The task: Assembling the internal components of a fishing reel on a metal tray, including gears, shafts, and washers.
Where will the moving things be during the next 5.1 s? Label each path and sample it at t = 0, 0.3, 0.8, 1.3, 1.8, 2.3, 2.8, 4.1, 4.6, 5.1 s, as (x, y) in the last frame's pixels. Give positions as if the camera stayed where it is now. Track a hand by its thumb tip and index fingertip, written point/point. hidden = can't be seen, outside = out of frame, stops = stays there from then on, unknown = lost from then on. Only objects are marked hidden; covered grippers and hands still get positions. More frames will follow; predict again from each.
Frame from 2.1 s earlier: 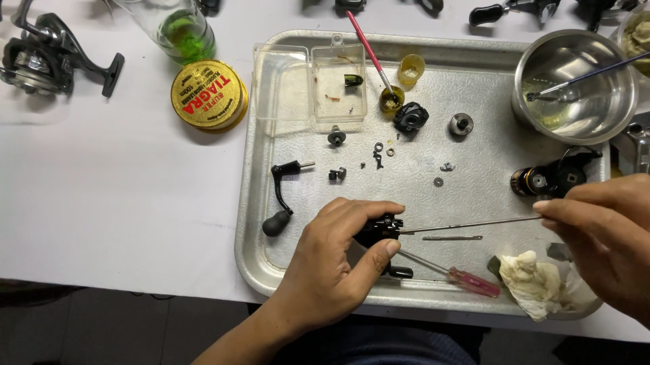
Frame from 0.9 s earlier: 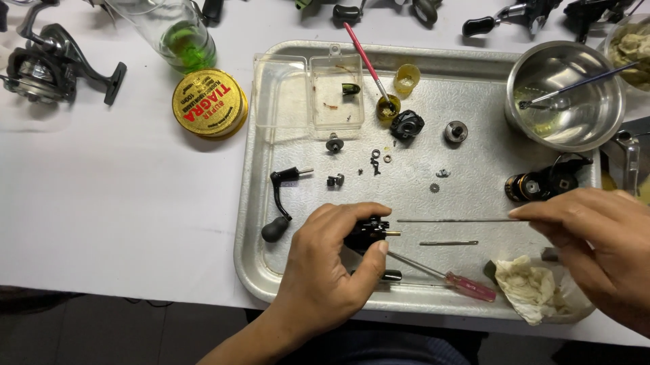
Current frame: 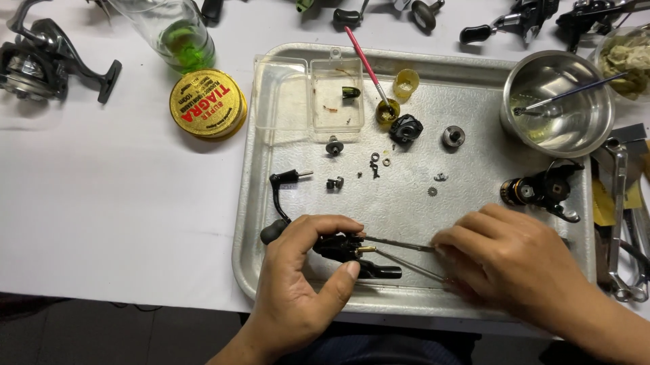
black fishing reel body: (340, 249) (342, 246) (346, 244) (355, 246) (363, 248) (378, 251) (385, 254) (384, 256) stops
long thin screwdriver with red handle: (432, 249) (447, 248) stops
small black lever piece: (375, 170) (375, 170) (376, 178) (383, 194) (399, 190) (425, 227) (401, 243) (401, 245) (398, 247) hidden
left hand: (352, 264)/(358, 228) (353, 259)/(356, 227) (353, 263)/(358, 229) (359, 264)/(364, 233) (365, 264)/(368, 239) (376, 267)/(381, 241) (384, 272)/(384, 244) (386, 275)/(386, 245) (384, 274)/(386, 247) (385, 279)/(389, 255)
right hand: (438, 250)/(441, 242) (401, 184)/(409, 182) (381, 185)/(392, 187) (390, 191)/(398, 191) (410, 192)/(418, 190) (429, 239)/(427, 222) (414, 250)/(400, 246) (409, 246)/(410, 242) (401, 257)/(402, 255) (399, 259)/(399, 256)

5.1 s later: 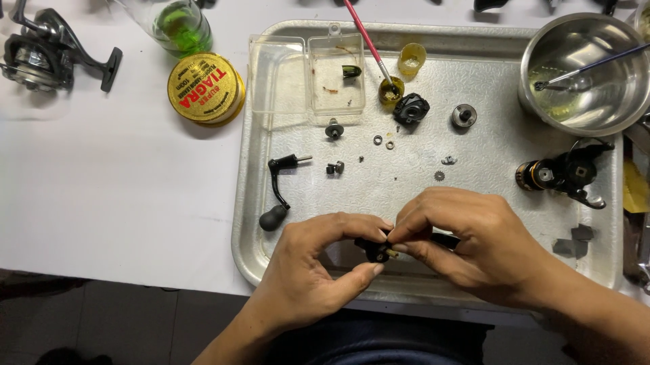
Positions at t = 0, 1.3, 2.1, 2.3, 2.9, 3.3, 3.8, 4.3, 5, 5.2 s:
black fishing reel body: (377, 247) (378, 249) (379, 253) (378, 255) (384, 258) stops
right hand: (395, 246)/(395, 244) (398, 246)/(396, 240) (408, 257)/(392, 246) (419, 253)/(393, 251) (403, 258)/(403, 255) (404, 254)/(404, 251) (409, 257)/(398, 255) (420, 228)/(408, 231) (409, 252)/(402, 254) (411, 248)/(404, 249)

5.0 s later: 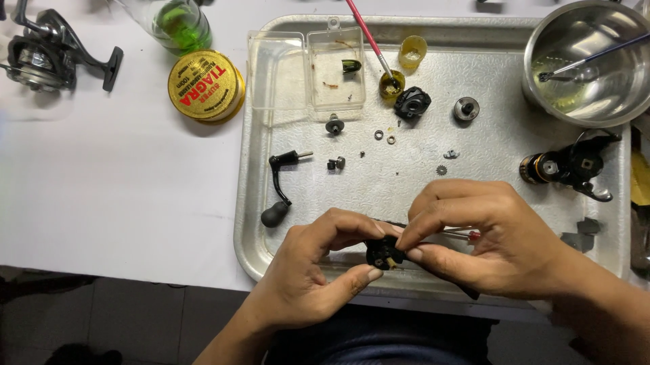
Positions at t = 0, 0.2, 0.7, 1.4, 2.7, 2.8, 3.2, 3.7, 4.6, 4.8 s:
black fishing reel body: (385, 252) (385, 253) (382, 254) (372, 258) (362, 258) (361, 257) (356, 253) (357, 248) (351, 246) (352, 245)
tiny dark screw: (363, 154) (363, 154) (363, 154) (363, 154) (358, 166) (355, 167) (364, 170) (376, 232) (370, 241) (369, 239)
left hand: (378, 271)/(380, 235) (379, 270)/(380, 238) (376, 270)/(390, 244) (367, 274)/(380, 251) (357, 277)/(367, 242) (357, 276)/(367, 243) (353, 273)/(360, 241) (353, 267)/(357, 228) (354, 264)/(348, 230) (354, 263)/(351, 230)
right hand: (409, 249)/(401, 251) (410, 245)/(404, 247) (518, 137)/(511, 134) (368, 157)/(367, 148) (363, 169)/(362, 161) (361, 168)/(362, 162) (368, 169)/(369, 165) (382, 233)/(379, 234) (378, 245)/(371, 240) (377, 243)/(371, 237)

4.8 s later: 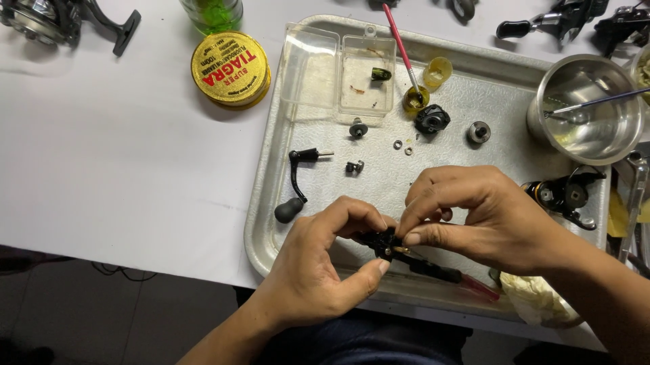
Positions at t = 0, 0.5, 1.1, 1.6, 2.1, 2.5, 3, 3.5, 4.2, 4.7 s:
tiny dark screw: (400, 239) (401, 235) (403, 236) (405, 234) (405, 235) (405, 232) (420, 239) (436, 246) (432, 246) (446, 237)
left hand: (384, 262)/(384, 229) (384, 265)/(392, 230) (388, 264)/(394, 233) (391, 268)/(395, 234) (391, 267)/(395, 234) (391, 267)/(403, 232) (391, 270)/(405, 239) (390, 265)/(401, 236) (391, 273)/(404, 242) (392, 275)/(405, 244)
right hand: (407, 244)/(400, 238) (404, 236)/(402, 239) (406, 238)/(403, 242) (408, 233)/(407, 241) (408, 237)/(409, 243) (405, 237)/(413, 232) (420, 228)/(425, 226) (481, 251)/(487, 242) (435, 247)/(431, 244) (440, 249)/(448, 238)

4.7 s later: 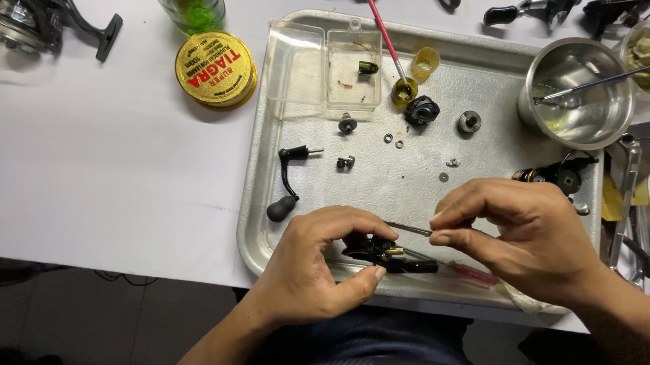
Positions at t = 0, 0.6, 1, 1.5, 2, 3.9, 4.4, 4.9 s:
long thin screwdriver with red handle: (421, 231) (421, 231) (421, 231) hidden hidden (477, 228) (548, 225) (532, 228)
tiny dark screw: (431, 232) (409, 234) (399, 240) (394, 242) (393, 244) hidden hidden hidden
right hand: (431, 243)/(438, 232) (422, 234)/(416, 227) (407, 238)/(403, 241) (400, 239)/(401, 244) (400, 244)/(399, 245) (511, 242)/(511, 223) (620, 224)/(609, 208) (607, 222)/(592, 213)

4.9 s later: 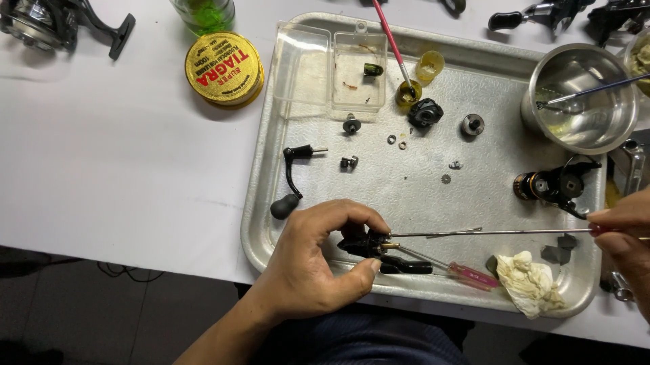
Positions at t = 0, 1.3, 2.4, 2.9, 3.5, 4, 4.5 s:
black fishing reel body: (366, 244) (367, 245) (363, 240) (362, 241) (361, 243) (360, 244) (336, 211)
long thin screwdriver with red handle: (533, 232) (533, 238) (517, 230) (517, 229) (514, 230) (513, 231) (502, 214)
left hand: (377, 264)/(385, 232) (380, 263)/(389, 229) (376, 258)/(387, 224) (377, 259)/(388, 227) (375, 259)/(387, 226) (374, 260)/(388, 227) (342, 221)/(339, 191)
right hand: (609, 227)/(594, 218) (588, 247)/(593, 221) (576, 241)/(579, 212) (578, 237)/(575, 216) (573, 232)/(562, 230) (576, 231)/(560, 237) (559, 223)/(540, 219)

